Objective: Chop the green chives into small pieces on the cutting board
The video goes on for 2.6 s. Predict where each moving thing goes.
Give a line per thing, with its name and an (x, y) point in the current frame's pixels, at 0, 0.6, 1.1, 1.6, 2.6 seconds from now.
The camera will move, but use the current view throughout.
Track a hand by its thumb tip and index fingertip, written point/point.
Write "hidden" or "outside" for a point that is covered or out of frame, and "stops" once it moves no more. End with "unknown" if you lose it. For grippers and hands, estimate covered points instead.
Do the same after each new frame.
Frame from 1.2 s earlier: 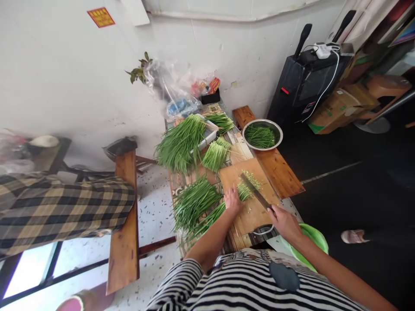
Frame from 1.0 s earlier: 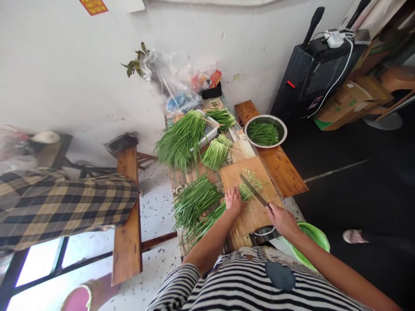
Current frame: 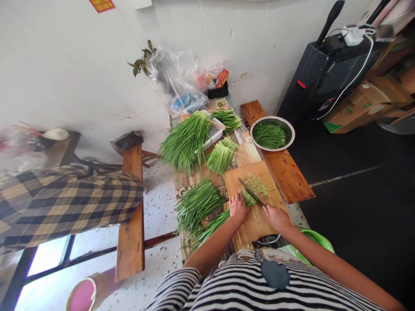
cleaver with wooden handle: (254, 194) (283, 189) (245, 211) (236, 211) (231, 204)
bunch of long green chives: (227, 214) (240, 199) (233, 210) (226, 211) (223, 207)
left hand: (251, 206)/(240, 191) (265, 189)/(251, 175) (238, 215)/(227, 200) (231, 215)/(224, 202) (219, 213)/(219, 202)
right hand: (265, 207)/(268, 212) (293, 209)/(293, 212) (258, 226)/(262, 232) (249, 228)/(252, 232) (240, 218)/(245, 223)

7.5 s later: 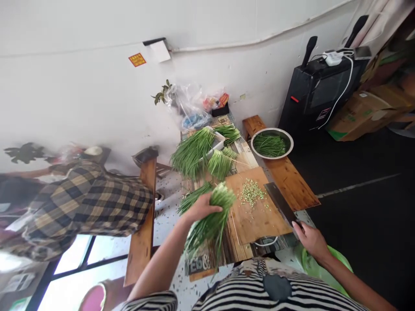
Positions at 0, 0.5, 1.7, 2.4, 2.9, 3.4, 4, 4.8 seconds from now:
cleaver with wooden handle: (283, 206) (256, 199) (246, 199) (255, 189) (255, 192) (235, 207) (232, 207) (231, 208)
bunch of long green chives: (211, 219) (223, 231) (222, 231) (226, 226) (232, 218) (236, 215) stops
left hand: (221, 209)/(219, 198) (246, 212)/(236, 194) (241, 205)/(235, 196) (247, 205)/(236, 192) (245, 193)/(232, 183) (235, 216)/(223, 204) (226, 212)/(225, 205) (229, 219)/(225, 210)
right hand: (294, 222)/(294, 227) (266, 210)/(269, 217) (256, 209)/(258, 212) (264, 202)/(268, 205) (264, 203)/(269, 208) (245, 216)/(250, 221) (243, 217)/(246, 221) (240, 217)/(244, 220)

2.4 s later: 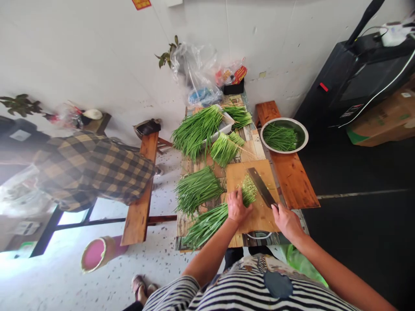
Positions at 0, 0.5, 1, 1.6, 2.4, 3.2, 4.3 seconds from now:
cleaver with wooden handle: (263, 188) (264, 192) (236, 204) (233, 203) (231, 203) (249, 228) (231, 205)
bunch of long green chives: (220, 214) (228, 208) (233, 206) (233, 203) (232, 205) (248, 186) (248, 186)
left hand: (250, 204)/(240, 186) (251, 190)/(236, 176) (234, 212)/(223, 196) (224, 205)/(225, 198) (227, 214)/(224, 203) (206, 215)/(209, 200) (193, 176)/(188, 162)
right hand: (273, 206)/(276, 209) (274, 209)/(277, 214) (248, 218)/(251, 223) (244, 217)/(246, 221) (241, 216)/(244, 219) (264, 243)/(265, 235) unknown

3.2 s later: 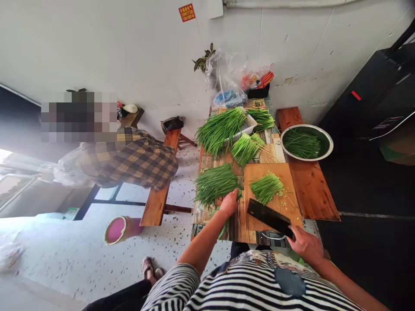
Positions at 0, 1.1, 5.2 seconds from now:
cleaver with wooden handle: (272, 219) (267, 211) (267, 211)
left hand: (235, 200)/(238, 188) (222, 167)/(216, 155) (341, 124)/(334, 122)

